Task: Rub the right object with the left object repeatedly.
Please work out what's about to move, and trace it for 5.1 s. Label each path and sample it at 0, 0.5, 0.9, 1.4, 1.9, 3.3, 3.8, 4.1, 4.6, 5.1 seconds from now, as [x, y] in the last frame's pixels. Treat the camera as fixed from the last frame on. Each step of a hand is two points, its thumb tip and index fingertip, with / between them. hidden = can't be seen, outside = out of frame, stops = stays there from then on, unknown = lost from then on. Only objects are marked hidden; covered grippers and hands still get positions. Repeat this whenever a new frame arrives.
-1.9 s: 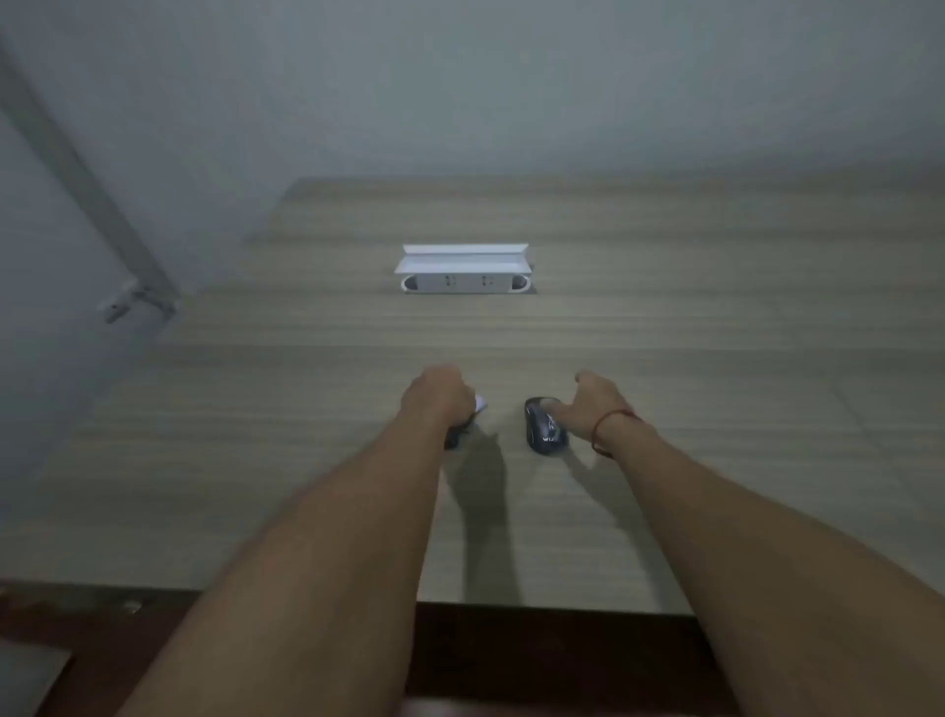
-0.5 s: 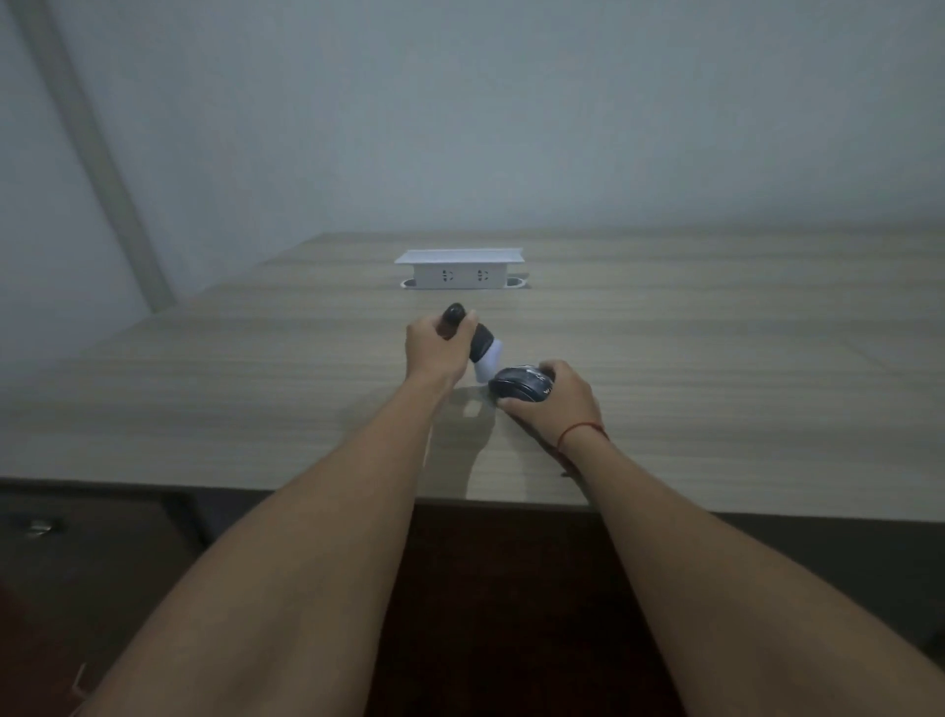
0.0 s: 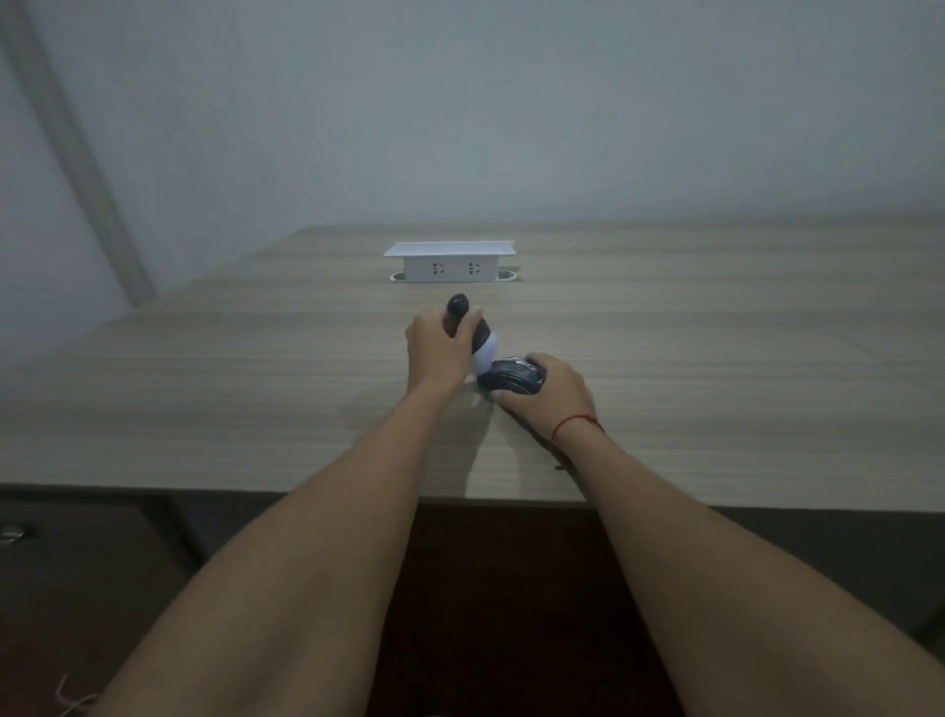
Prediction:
black-handled brush with white bristles: [475, 334] [487, 352] [472, 357] [471, 344] [480, 335] [488, 336] [487, 351] [487, 345] [472, 359] [483, 342]
left hand: [476, 308]/[467, 329] [489, 325]/[477, 339] [477, 333]/[465, 346] [472, 320]/[461, 336] [480, 313]/[472, 325] [485, 322]/[477, 330] [489, 335]/[482, 341] [490, 332]/[480, 340] [478, 342]/[469, 355] [487, 327]/[477, 337]
right hand: [487, 395]/[517, 366] [490, 399]/[514, 373] [490, 398]/[519, 369] [493, 397]/[511, 374] [495, 403]/[521, 365] [481, 387]/[530, 347] [495, 385]/[530, 378] [485, 395]/[531, 379] [493, 397]/[520, 372] [483, 396]/[526, 358]

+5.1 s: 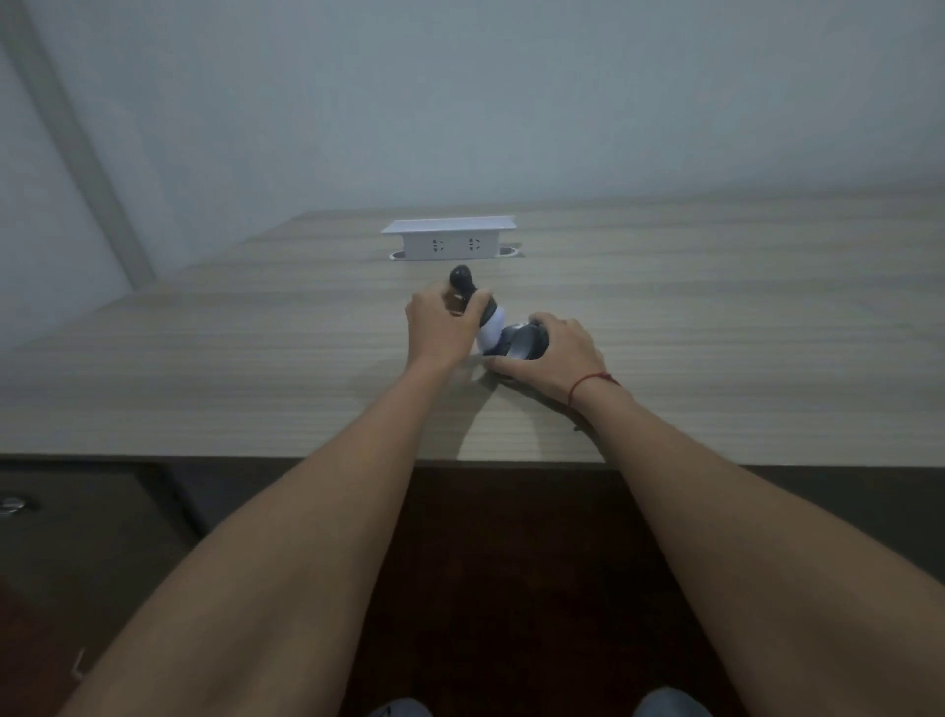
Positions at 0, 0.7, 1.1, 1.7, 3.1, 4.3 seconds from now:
black-handled brush with white bristles: [480, 308] [482, 327] [485, 321] [503, 302] [524, 304] [481, 314]
left hand: [484, 291]/[474, 303] [490, 308]/[476, 312] [490, 304]/[480, 310] [505, 283]/[494, 295] [529, 287]/[514, 296] [490, 302]/[475, 308]
right hand: [480, 362]/[525, 326] [493, 362]/[527, 335] [503, 362]/[530, 336] stops

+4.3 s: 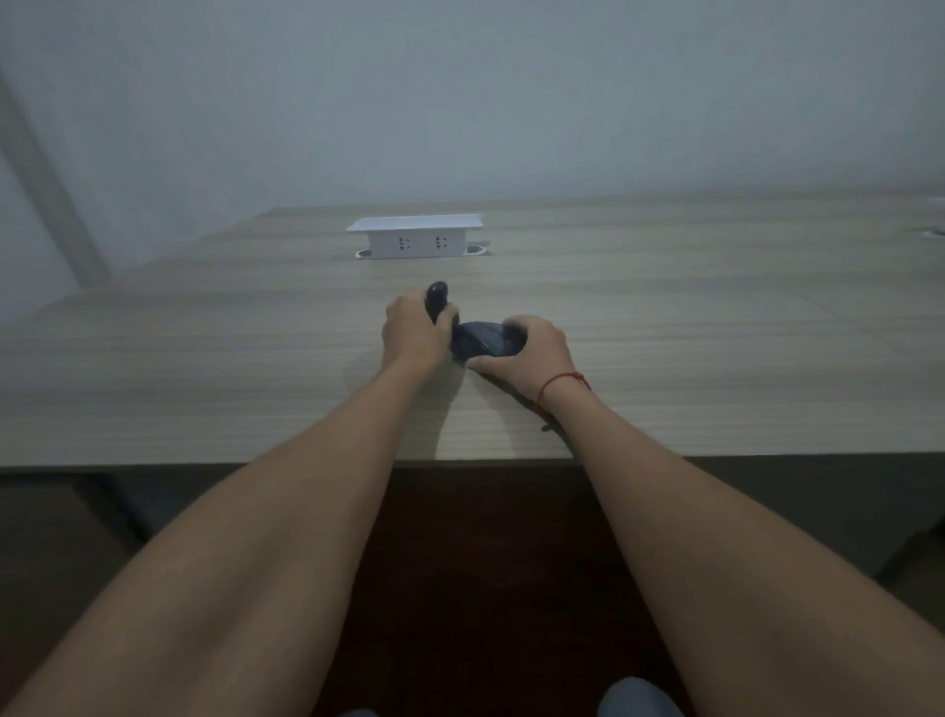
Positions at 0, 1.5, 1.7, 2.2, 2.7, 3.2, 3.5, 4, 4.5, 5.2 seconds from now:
black-handled brush with white bristles: [443, 312] [453, 338] [454, 340] [445, 305] [431, 322] [443, 312] [451, 327] [470, 300] [487, 286] [477, 296]
left hand: [451, 300]/[437, 307] [455, 315]/[448, 325] [458, 320]/[451, 331] [443, 287]/[435, 302] [440, 307]/[429, 314] [447, 292]/[435, 307] [458, 310]/[442, 321] [477, 280]/[460, 294] [490, 267]/[478, 283] [477, 279]/[465, 291]
right hand: [470, 360]/[499, 330] [498, 325]/[506, 331] [498, 325]/[506, 330] [478, 333]/[492, 325] [485, 372]/[494, 322] [521, 357]/[506, 322] [469, 350]/[509, 320] [456, 363]/[514, 340] [465, 365]/[487, 349] [464, 366]/[498, 355]

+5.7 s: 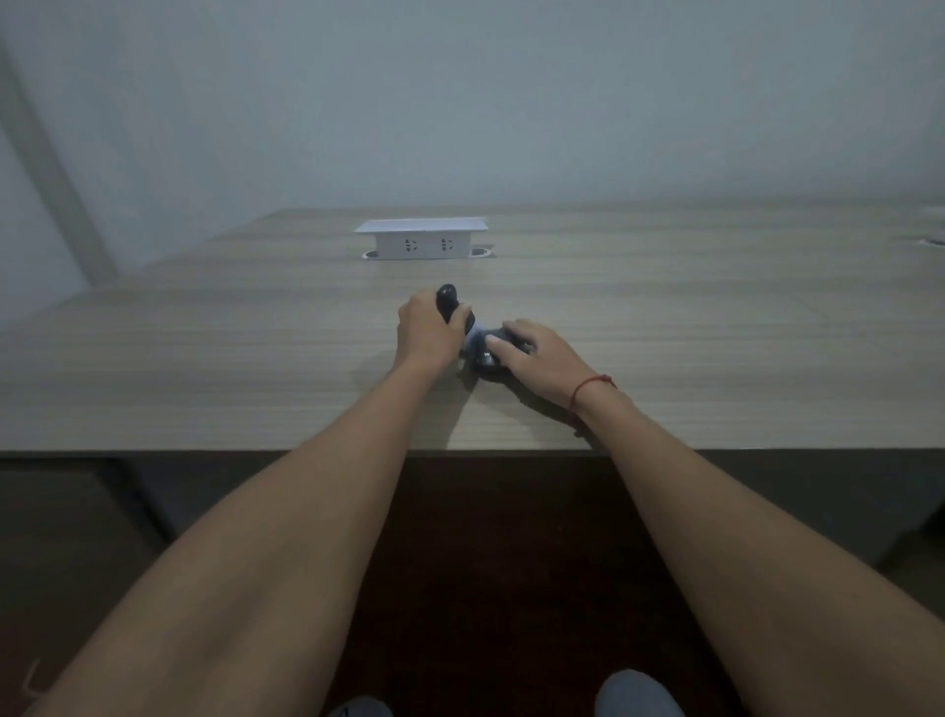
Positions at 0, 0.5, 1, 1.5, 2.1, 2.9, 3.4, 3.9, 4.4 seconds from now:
black-handled brush with white bristles: [461, 319] [461, 334] [464, 336] [459, 324] [471, 320] [468, 315] [455, 329] [486, 317] [465, 313]
left hand: [463, 303]/[446, 315] [466, 317]/[455, 324] [464, 315]/[454, 331] [457, 303]/[450, 321] [469, 296]/[463, 313] [470, 300]/[461, 318] [458, 310]/[446, 328] [478, 303]/[471, 318] [463, 299]/[454, 318]
right hand: [484, 341]/[495, 334] [502, 333]/[500, 327] [503, 334]/[498, 349] [503, 332]/[499, 333] [507, 332]/[495, 340] [506, 329]/[504, 329] [507, 328]/[504, 327] [519, 327]/[516, 349] [494, 352]/[514, 346]

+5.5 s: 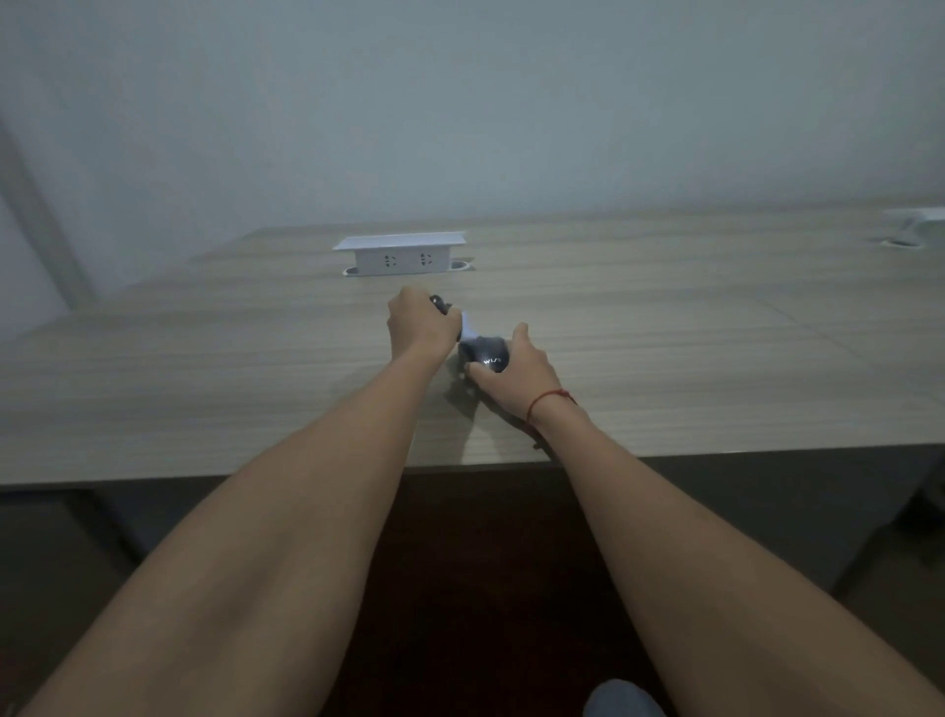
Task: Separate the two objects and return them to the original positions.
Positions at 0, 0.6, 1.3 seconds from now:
black-handled brush with white bristles: [455, 318] [431, 354] [430, 317]
dark computer mouse: [486, 355] [479, 359] [501, 319]
left hand: [453, 315]/[444, 327] [444, 357]/[429, 330] [443, 323]/[435, 332]
right hand: [468, 367]/[519, 325] [462, 366]/[485, 323] [489, 324]/[504, 309]

